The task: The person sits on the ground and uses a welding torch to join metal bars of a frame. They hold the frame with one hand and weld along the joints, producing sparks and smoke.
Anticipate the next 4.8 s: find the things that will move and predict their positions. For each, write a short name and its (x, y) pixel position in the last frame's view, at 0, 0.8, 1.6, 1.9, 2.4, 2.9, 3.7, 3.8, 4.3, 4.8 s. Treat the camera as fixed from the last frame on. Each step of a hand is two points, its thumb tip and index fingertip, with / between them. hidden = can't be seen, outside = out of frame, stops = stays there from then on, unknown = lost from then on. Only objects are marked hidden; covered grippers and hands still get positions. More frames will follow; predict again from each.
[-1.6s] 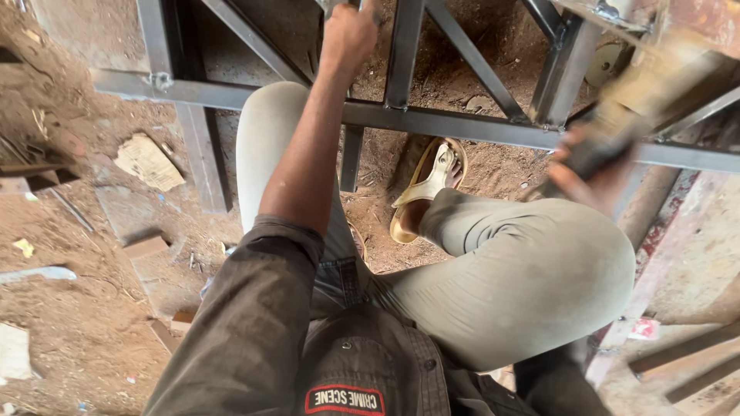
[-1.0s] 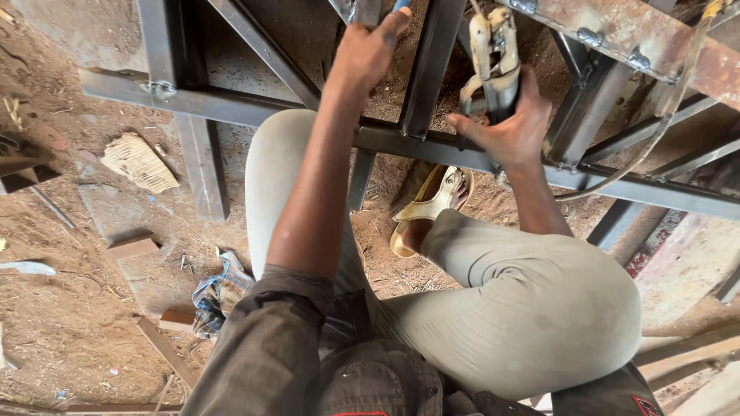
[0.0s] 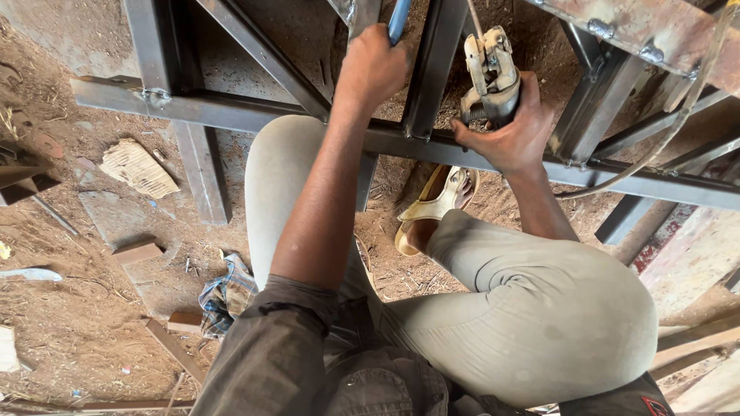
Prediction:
welding electrode holder with black handle: (493, 83) (476, 67) (466, 60) (464, 65) (483, 50) (464, 58) (508, 46) (453, 61) (443, 60) (476, 48)
blue-handled pliers: (400, 14) (390, 14) (379, 3) (383, 2) outside outside outside outside outside outside
left hand: (402, 40)/(389, 44) (400, 12)/(376, 26) (389, 23)/(371, 26) (392, 15)/(374, 29) (394, 12)/(374, 30) (395, 11)/(376, 34) (395, 9)/(374, 33) (393, 8)/(369, 28) (379, 35)/(374, 38) (390, 4)/(365, 40)
right hand: (457, 115)/(503, 73) (452, 101)/(490, 57) (447, 92)/(484, 53) (442, 97)/(482, 56) (444, 100)/(477, 51) (441, 107)/(474, 70) (469, 76)/(484, 55) (460, 108)/(485, 60) (457, 98)/(478, 42) (460, 77)/(499, 35)

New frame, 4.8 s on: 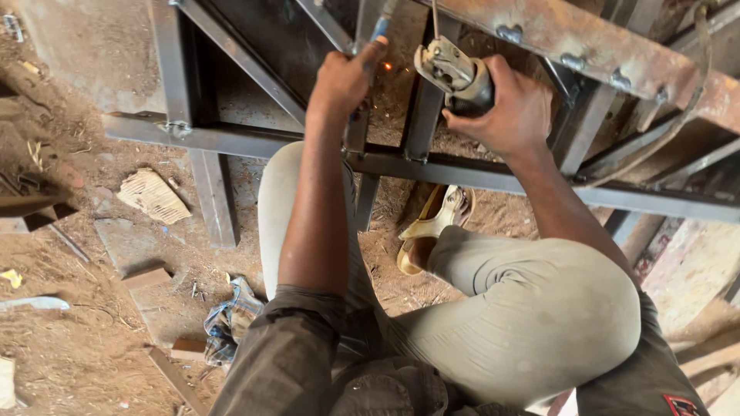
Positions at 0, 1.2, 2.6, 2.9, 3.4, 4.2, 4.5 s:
welding electrode holder with black handle: (460, 79) (438, 17) (455, 14) (453, 15) (455, 14) (448, 17) (447, 17)
blue-handled pliers: (384, 20) (410, 47) hidden (415, 41) (414, 38) stops
left hand: (381, 41)/(358, 72) (412, 57)/(399, 81) (427, 62)/(415, 94) (426, 65)/(410, 82) (427, 71)/(411, 78) (422, 56)/(414, 85) (417, 52)/(402, 76)
right hand: (447, 105)/(480, 67) (421, 66)/(445, 2) (430, 55)/outside (430, 66)/outside (437, 66)/outside (427, 65)/outside (427, 64)/outside

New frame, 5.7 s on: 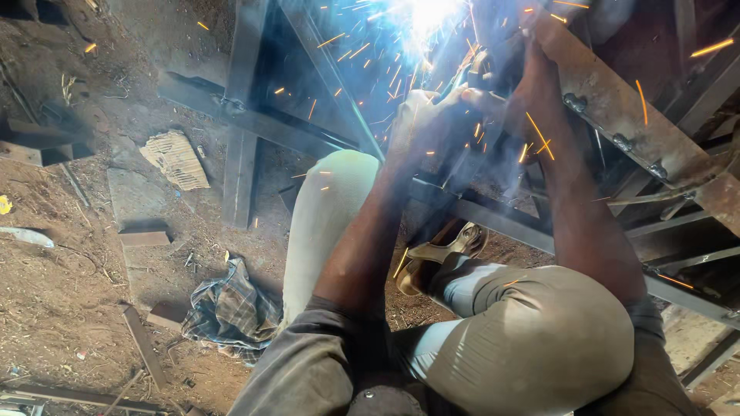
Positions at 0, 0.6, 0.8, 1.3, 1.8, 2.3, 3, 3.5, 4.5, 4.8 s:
welding electrode holder with black handle: (499, 60) (497, 59) (497, 59) (498, 57) (499, 57) (500, 57) (502, 65) (562, 110) (493, 122) (500, 126)
blue-handled pliers: (465, 67) (464, 66) (464, 66) (465, 64) (466, 64) (467, 63) (466, 67) (452, 66) (453, 62) (450, 72)
left hand: (463, 88)/(457, 123) (461, 91)/(445, 119) (463, 91)/(433, 110) (459, 94)/(431, 98) (460, 91)/(441, 113) (461, 89)/(440, 112) (464, 98)/(439, 120) (450, 92)/(426, 110) (435, 78)/(406, 105) (435, 75)/(407, 106)
right hand: (465, 96)/(502, 43) (464, 94)/(499, 41) (466, 95)/(503, 42) (466, 94)/(501, 28) (469, 92)/(511, 26) (468, 93)/(509, 33) (476, 102)/(524, 48) (507, 144)/(556, 107) (478, 152)/(518, 123) (480, 145)/(517, 122)

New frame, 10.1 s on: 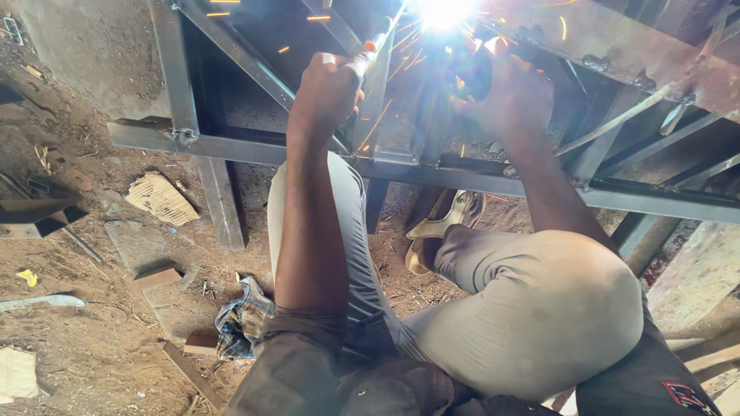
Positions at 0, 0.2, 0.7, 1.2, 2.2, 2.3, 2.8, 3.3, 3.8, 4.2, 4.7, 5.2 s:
welding electrode holder with black handle: (469, 69) (471, 69) (472, 70) (473, 71) (473, 71) (474, 72) (475, 72) (605, 72) (635, 207) (716, 177) (627, 207) (546, 235)
blue-handled pliers: (388, 28) (388, 27) (387, 30) (385, 33) (385, 33) (385, 33) (384, 33) (381, 32) (362, 25) (320, 22) (281, 126) (308, 211)
left hand: (369, 46)/(360, 76) (369, 47)/(366, 75) (370, 46)/(361, 81) (367, 61)/(356, 86) (367, 42)/(359, 76) (368, 45)/(364, 85) (368, 48)/(358, 95) (372, 52)/(357, 88) (370, 66)/(344, 77) (345, 67)/(331, 92) (312, 160)/(312, 179) (326, 246)/(299, 238)
right hand: (456, 101)/(494, 52) (455, 107)/(491, 61) (457, 100)/(497, 56) (453, 98)/(491, 50) (454, 100)/(491, 53) (454, 101)/(493, 52) (457, 101)/(496, 46) (552, 93)/(592, 63) (649, 198)/(612, 194) (680, 171)/(681, 164) (636, 32)/(672, 12) (513, 267)/(545, 227)

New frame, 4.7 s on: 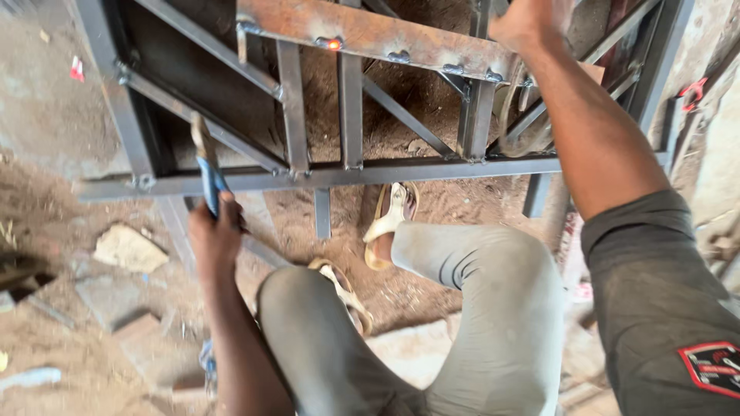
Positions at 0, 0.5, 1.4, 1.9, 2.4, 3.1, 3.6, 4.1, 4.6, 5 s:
welding electrode holder with black handle: (510, 179) (447, 217) (425, 258) (405, 262) (390, 264) (389, 277) (691, 234) (545, 307) (555, 309) (612, 268)
blue-handled pliers: (208, 164) (261, 234) (178, 154) (172, 163) (172, 163) (172, 163) (172, 163) (172, 163) hidden hidden
long welding electrode rod: hidden hidden hidden hidden hidden (19, 300) outside (369, 385) (442, 398) (526, 346)
left hand: (227, 191)/(234, 207) (271, 263)/(246, 261) (194, 172)/(141, 167) (69, 100)/(67, 110) (82, 97)/(84, 114) outside outside (379, 368)/(374, 368) (461, 370)/(464, 369) (530, 328)/(536, 327)
right hand: (495, 25)/(519, 2) (421, 250)/(451, 210) (393, 266)/(445, 250) (374, 281)/(421, 258) (361, 286)/(398, 254) (368, 297)/(403, 259) (652, 284)/(723, 231) (583, 358)/(534, 300) (604, 349)/(547, 304) (652, 322)/(610, 286)

